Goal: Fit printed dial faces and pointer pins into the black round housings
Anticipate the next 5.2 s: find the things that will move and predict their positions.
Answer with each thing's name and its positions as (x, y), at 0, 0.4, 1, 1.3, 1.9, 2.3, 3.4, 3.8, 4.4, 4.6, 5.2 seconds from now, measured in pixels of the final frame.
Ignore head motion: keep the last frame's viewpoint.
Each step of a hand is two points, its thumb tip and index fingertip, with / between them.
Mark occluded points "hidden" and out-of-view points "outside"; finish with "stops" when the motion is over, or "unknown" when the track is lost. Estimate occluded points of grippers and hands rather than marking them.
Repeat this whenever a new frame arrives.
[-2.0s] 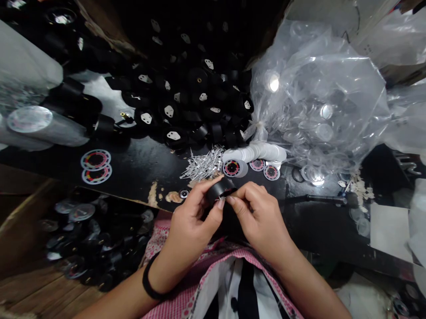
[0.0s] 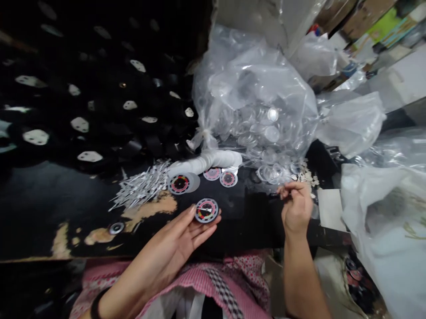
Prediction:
black round housing with dial face: (206, 211) (202, 202) (199, 202) (206, 204) (193, 205) (200, 205) hidden hidden hidden hidden hidden
silver pointer pin: (206, 210) (202, 204) (199, 202) (206, 203) hidden hidden hidden hidden hidden hidden hidden
thin dark metal tool: (277, 194) (284, 197) (284, 197) (284, 197) (284, 197) (284, 197) (284, 194) (307, 196) (304, 195) stops
clear round plastic cover: hidden hidden hidden (261, 172) (195, 200) (202, 208) hidden hidden hidden hidden hidden
clear round plastic cover: hidden hidden hidden hidden (201, 239) (201, 239) (201, 239) (201, 239) (197, 238) (201, 226) hidden
clear plastic bag of round covers: (255, 99) (255, 99) (255, 99) (255, 99) (255, 99) (255, 99) (255, 99) (255, 99) (255, 106) (256, 107) (266, 106)
left hand: (198, 204)/(209, 207) (198, 197)/(204, 190) (192, 198)/(198, 194) (197, 197)/(207, 197) (190, 196)/(201, 188) (209, 207)/(211, 189) unknown
right hand: (295, 188)/(289, 187) (214, 207)/(210, 205) (239, 182)/(240, 177) (262, 177)/(258, 167) (203, 198)/(192, 184) (207, 178)/(204, 197) (292, 195)/(291, 188) (314, 190)/(314, 182) (274, 115)/(285, 114) (259, 113)/(269, 111) (275, 161)/(270, 155)

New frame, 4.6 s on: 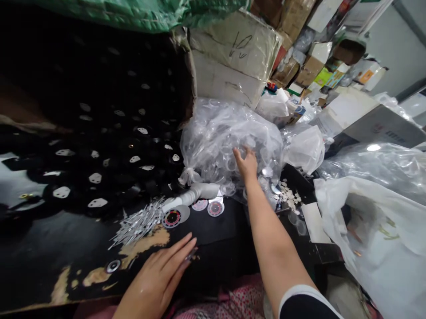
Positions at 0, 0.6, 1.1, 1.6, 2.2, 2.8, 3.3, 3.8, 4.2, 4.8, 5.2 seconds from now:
black round housing: hidden hidden hidden hidden (148, 198) (148, 198) (148, 198) (148, 198) (148, 198) (143, 201) (143, 216)
stack of printed dial faces: (191, 196) (189, 199) (189, 196) (192, 198) (197, 196) (180, 200) (189, 198) (196, 203) (192, 202) (184, 204) (185, 200)
left hand: (184, 263)/(196, 242) (208, 209)/(216, 193) (182, 223)/(180, 204) (183, 221)/(187, 197) (188, 206)/(196, 189) (176, 212)/(182, 197) (173, 201)/(179, 196) (192, 218)/(198, 205) (188, 220)/(197, 206) (150, 203)/(147, 185) unknown
right hand: (234, 149)/(242, 146) (248, 185)/(245, 180) (187, 199)/(196, 186) (196, 201)/(194, 193) (204, 210)/(198, 204) (185, 199)/(181, 194) (198, 195)/(194, 195) (209, 215)/(208, 203) (206, 208)/(200, 195) (195, 216)/(196, 195) (195, 217)/(197, 203)

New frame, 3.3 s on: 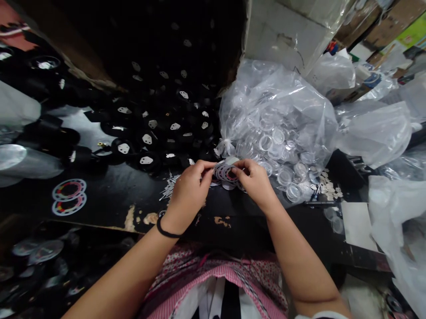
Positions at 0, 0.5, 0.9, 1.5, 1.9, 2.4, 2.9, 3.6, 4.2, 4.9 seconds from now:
black round housing: (190, 160) (190, 160) (190, 160) (187, 164) (187, 177) (188, 197) (187, 201) (209, 207) (147, 193) (174, 208)
printed dial face: hidden hidden hidden hidden (229, 183) (229, 184) (223, 199) (212, 209) (147, 192) (174, 208)
left hand: (213, 170)/(217, 166) (226, 189)/(232, 178) (223, 190)/(232, 179) (192, 167)/(190, 150) unknown
right hand: (234, 168)/(231, 168) (243, 190)/(242, 178) (241, 183)/(235, 168) (229, 187)/(231, 168) (229, 189)/(232, 177) (240, 182)/(235, 181) (220, 196)/(226, 187) (213, 201)/(221, 201) (196, 198)/(193, 196) (209, 192)/(209, 192)

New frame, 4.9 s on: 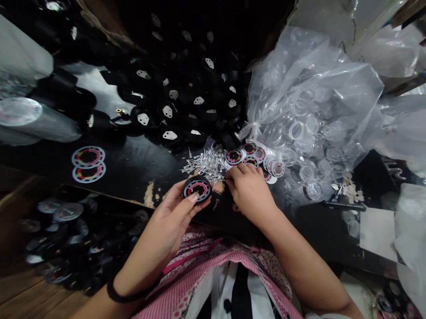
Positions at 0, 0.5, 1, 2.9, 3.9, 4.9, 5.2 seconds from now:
black round housing: (198, 190) (204, 179) (203, 178) (240, 191) (250, 191) (256, 193) (251, 193)
printed dial face: (198, 190) (204, 179) (203, 177) (240, 191) (250, 189) (256, 193) (251, 195)
silver pointer pin: hidden hidden (222, 180) (240, 191) hidden (256, 193) (255, 193)
thin dark metal tool: (345, 206) (345, 206) (345, 206) (352, 204) hidden (332, 209) (332, 209)
left hand: (198, 190)/(195, 183) (206, 179)/(207, 171) (202, 175)/(207, 171) (234, 185)/(242, 188) (252, 193)/(254, 192) (257, 187)/(254, 183) (253, 189)/(251, 185)
right hand: (230, 178)/(229, 178) (220, 182)/(225, 180) (225, 182)/(228, 183) (373, 202)/(370, 197) unknown

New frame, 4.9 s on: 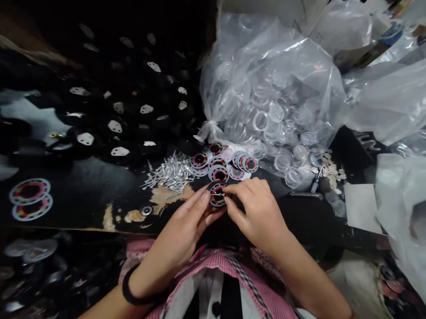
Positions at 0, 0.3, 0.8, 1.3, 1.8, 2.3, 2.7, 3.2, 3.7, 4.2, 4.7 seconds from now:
black round housing: (218, 195) (215, 195) (218, 193) (210, 185) (217, 195) hidden hidden hidden hidden hidden hidden
black round housing: (120, 154) (120, 154) (120, 154) (120, 154) (120, 154) (120, 154) (123, 153) (173, 192) (197, 186) (203, 188) (206, 190)
printed dial face: (218, 195) (215, 198) (218, 193) (210, 184) hidden hidden hidden hidden hidden hidden hidden
printed dial face: (219, 175) (219, 175) (219, 175) (219, 175) (219, 175) (219, 175) (219, 175) (218, 170) (216, 180) (202, 191) (205, 192)
clear round plastic cover: hidden hidden (262, 153) (210, 183) (218, 198) hidden hidden hidden hidden hidden hidden
left hand: (214, 189)/(218, 184) (213, 191)/(217, 186) (212, 188)/(216, 185) (204, 178)/(214, 177) (230, 201)/(228, 185) (98, 251)/(80, 232) (133, 151)/(118, 137) (169, 190)/(173, 180) (183, 181)/(195, 178) (196, 191)/(201, 176) (199, 191)/(205, 179)
right hand: (229, 197)/(227, 196) (219, 193)/(219, 197) (258, 154)/(261, 143) (214, 199)/(209, 188) (221, 170)/(224, 188) (191, 191)/(186, 199) unknown

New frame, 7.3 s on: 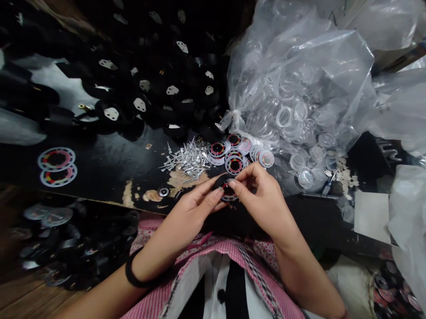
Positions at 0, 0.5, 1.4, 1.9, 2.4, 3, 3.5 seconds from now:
black round housing: (226, 187) (184, 193) (173, 170) (177, 173) (182, 169) (208, 178) (204, 184)
printed dial face: (230, 190) (184, 193) (173, 170) (177, 173) (182, 169) (209, 181) hidden
silver pointer pin: hidden hidden hidden (202, 178) (207, 180) (210, 184) (206, 194)
left hand: (223, 189)/(228, 177) (186, 195)/(187, 183) (171, 169)/(176, 163) (176, 171)/(183, 165) (188, 170)/(190, 162) (210, 185)/(207, 173) (208, 194)/(206, 178)
right hand: (231, 182)/(238, 184) (217, 177)/(213, 179) (204, 169)/(207, 171) (198, 182)/(204, 178) (212, 181)/(214, 188) (216, 182)/(217, 191) (217, 191)/(221, 206)

